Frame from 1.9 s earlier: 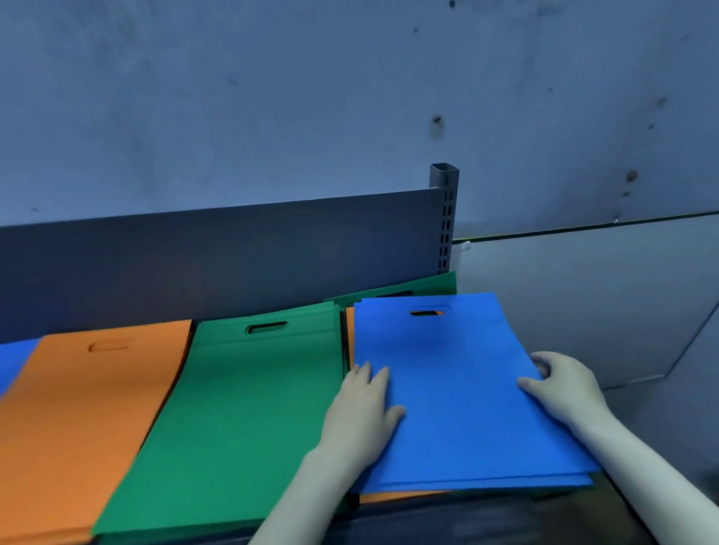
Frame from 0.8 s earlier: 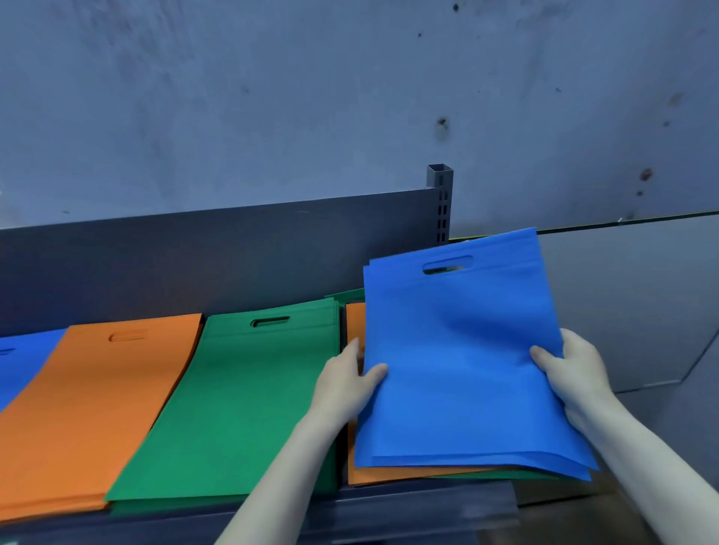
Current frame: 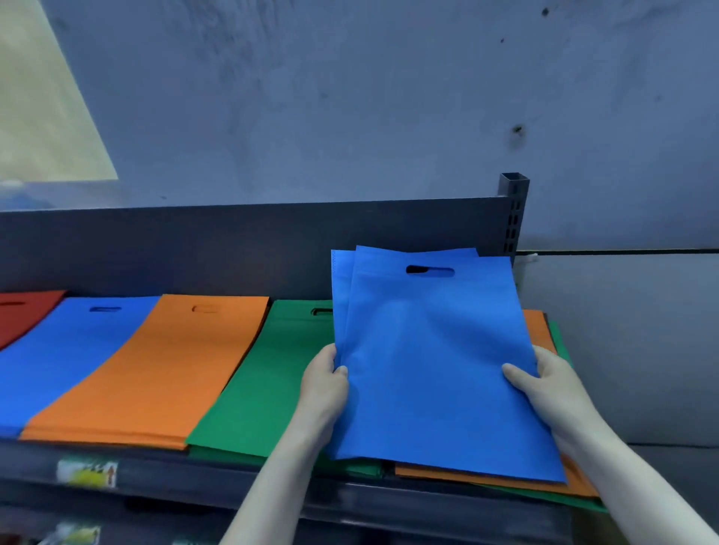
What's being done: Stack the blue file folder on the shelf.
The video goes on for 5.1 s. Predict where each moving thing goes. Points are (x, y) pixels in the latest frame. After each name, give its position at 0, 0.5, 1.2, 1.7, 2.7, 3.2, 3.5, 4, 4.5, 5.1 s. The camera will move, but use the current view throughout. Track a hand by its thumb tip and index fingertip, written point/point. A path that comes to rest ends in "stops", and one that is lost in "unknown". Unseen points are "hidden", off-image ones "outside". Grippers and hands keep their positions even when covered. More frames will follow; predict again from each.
blue file folders: (436, 362) (341, 371) (52, 421) outside (22, 351) (40, 363) (32, 361) (25, 363) stops
left hand: (341, 369)/(362, 347) (255, 381)/(270, 377) outside outside outside outside/(3, 353) outside/(1, 358) outside/(6, 319) (43, 421)/(87, 369) outside/(276, 480)
right hand: (504, 364)/(494, 351) (404, 361)/(400, 357) (154, 398)/(135, 409) (54, 402)/(41, 413) (79, 353)/(89, 363) (90, 367)/(102, 378) (87, 367)/(85, 371) (54, 376)/(92, 354) (83, 453)/(137, 409) outside

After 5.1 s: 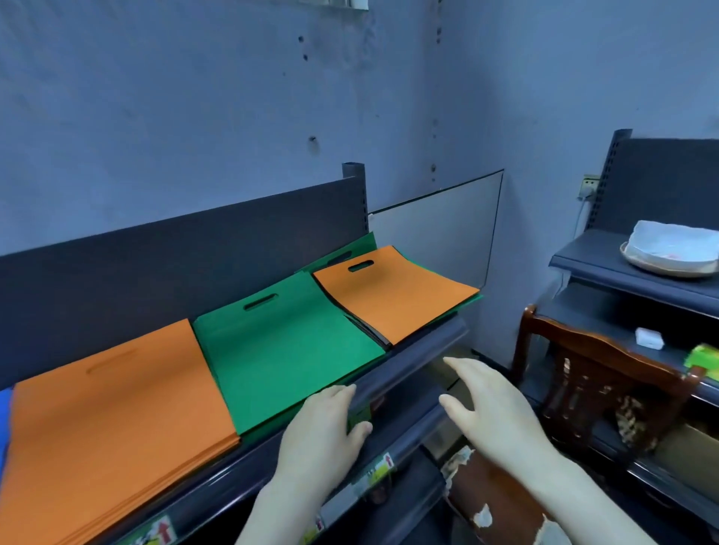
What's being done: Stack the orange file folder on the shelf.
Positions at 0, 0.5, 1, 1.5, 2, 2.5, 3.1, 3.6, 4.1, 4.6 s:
orange file folder: (393, 292) (393, 292) (393, 292) (399, 297) (408, 286) (403, 261) (357, 282) (318, 327) (229, 367) (112, 410)
left hand: (374, 410)/(358, 365) (378, 321)/(364, 298) (372, 300)/(357, 281) (380, 305)/(366, 296) (379, 300)/(361, 295) (371, 282)/(365, 287) (307, 309)/(314, 317) (262, 372)/(273, 381) (124, 417)/(138, 426) outside
right hand: (440, 388)/(441, 345) (427, 308)/(426, 283) (419, 278)/(420, 261) (418, 280)/(425, 273) (433, 265)/(439, 266) (438, 249)/(435, 248) (391, 260)/(386, 254) (355, 294)/(348, 289) (282, 328)/(272, 321) (187, 365)/(180, 361)

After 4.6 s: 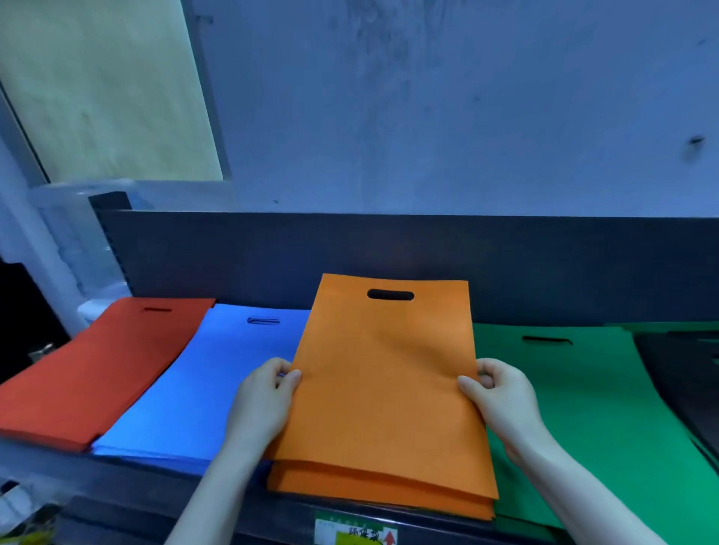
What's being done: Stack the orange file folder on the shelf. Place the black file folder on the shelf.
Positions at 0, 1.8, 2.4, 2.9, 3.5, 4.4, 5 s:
orange file folder: (385, 380) (386, 396) stops
black file folders: (688, 382) (688, 382) (688, 382) (696, 452) (697, 454) (715, 453) (717, 449)
left hand: (294, 367)/(297, 381) (547, 393)/(523, 345) outside outside outside (714, 457)/(704, 448) outside
right hand: (461, 382)/(455, 373) (699, 421)/(706, 379) outside outside outside outside outside

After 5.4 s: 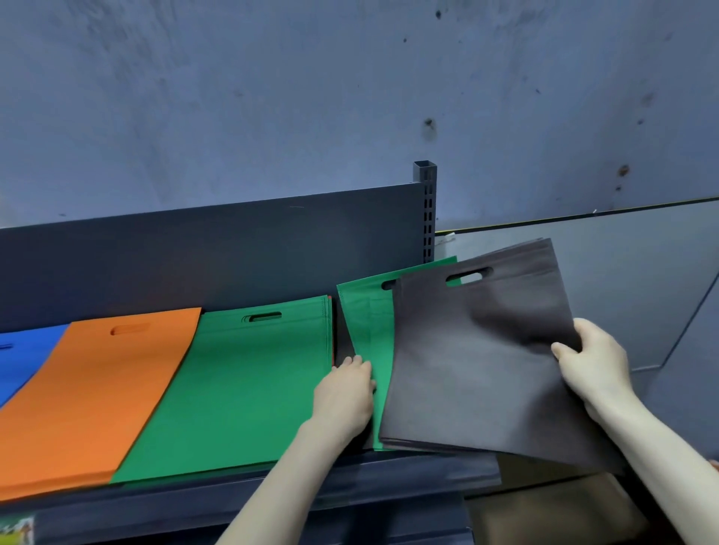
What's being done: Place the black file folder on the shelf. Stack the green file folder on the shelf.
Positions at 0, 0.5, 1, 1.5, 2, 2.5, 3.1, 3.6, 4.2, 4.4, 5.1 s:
black file folders: (483, 354) (473, 382) (478, 369) (486, 384) (489, 388) (482, 382) (453, 358) (412, 369) (426, 366) (438, 364) (438, 364)
green file folders: (373, 326) (371, 316) (375, 320) (384, 324) (384, 331) (367, 358) (307, 340) (268, 358) (282, 350) (248, 326) (277, 329)
left hand: (368, 374)/(364, 374) (372, 360)/(366, 352) (369, 366)/(361, 343) (390, 360)/(370, 345) (398, 360)/(380, 349) (387, 363)/(350, 351) (271, 324)/(258, 335) (222, 349)/(213, 363) (233, 336)/(227, 349) (177, 315)/(179, 313) (183, 318)/(195, 322)
right hand: (558, 346)/(553, 330) (544, 373)/(544, 363) (558, 365)/(549, 351) (571, 366)/(567, 354) (573, 369)/(568, 358) (563, 365)/(554, 350) (532, 350)/(516, 330) (453, 357)/(462, 325) (417, 360)/(415, 342) (419, 360)/(416, 344) (336, 321)/(330, 306)

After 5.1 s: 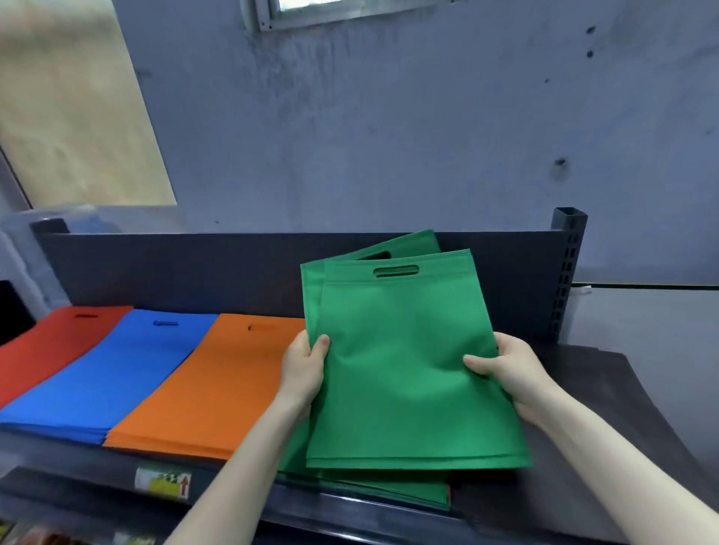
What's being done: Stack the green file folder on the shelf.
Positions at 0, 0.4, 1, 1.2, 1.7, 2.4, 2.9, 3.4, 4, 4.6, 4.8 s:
green file folders: (404, 360) (418, 394) (368, 401) (364, 414) (363, 412) (360, 411) (351, 405) (350, 409) (349, 406) stops
red file folder: hidden hidden hidden hidden hidden hidden (407, 398) (408, 379) (424, 391) (439, 402) (446, 406)
left hand: (324, 333)/(330, 337) (334, 347)/(337, 378) (304, 368)/(304, 368) (300, 382)/(297, 358) (305, 384)/(323, 373) (406, 392)/(415, 393) (418, 379)/(406, 392) (405, 383)/(395, 390) (404, 383)/(394, 392) (417, 397)/(408, 396) (419, 396)/(414, 396)
right hand: (464, 364)/(459, 347) (476, 371)/(466, 364) (428, 395)/(427, 378) (432, 407)/(432, 395) (432, 412)/(436, 410) (443, 425)/(438, 392) (420, 426)/(405, 393) (430, 401)/(429, 389) (429, 404)/(421, 406) (439, 393)/(436, 380) (444, 409)/(455, 416)

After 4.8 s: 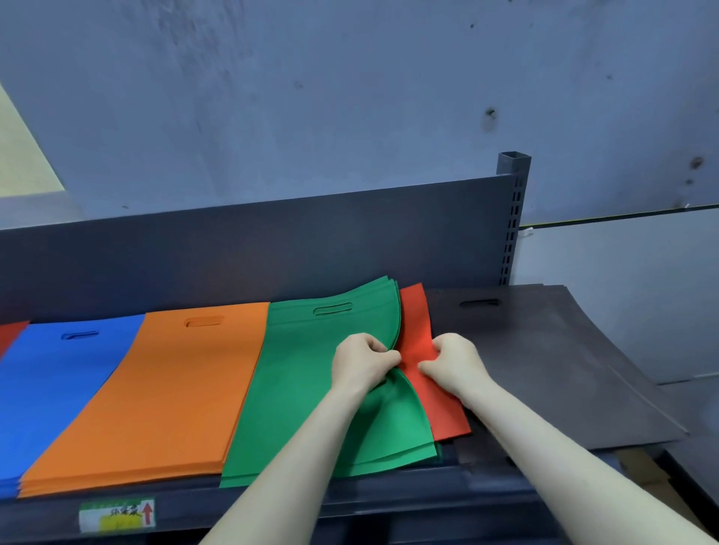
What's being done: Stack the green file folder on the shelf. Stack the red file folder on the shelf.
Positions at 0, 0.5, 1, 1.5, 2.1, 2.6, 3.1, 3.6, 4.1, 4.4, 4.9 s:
green file folders: (324, 384) (368, 438) (368, 438) (368, 438) (368, 438) hidden hidden hidden hidden hidden hidden
red file folder: (425, 362) (475, 291) (412, 323) (226, 410) outside outside outside outside outside outside outside
left hand: (396, 357)/(391, 359) (402, 316)/(402, 348) (319, 319)/(321, 317) (103, 412)/(110, 400) outside outside outside outside outside outside outside
right hand: (422, 366)/(434, 370) (495, 240)/(479, 230) (466, 275)/(459, 270) (297, 353)/(283, 345) outside outside outside outside outside outside outside

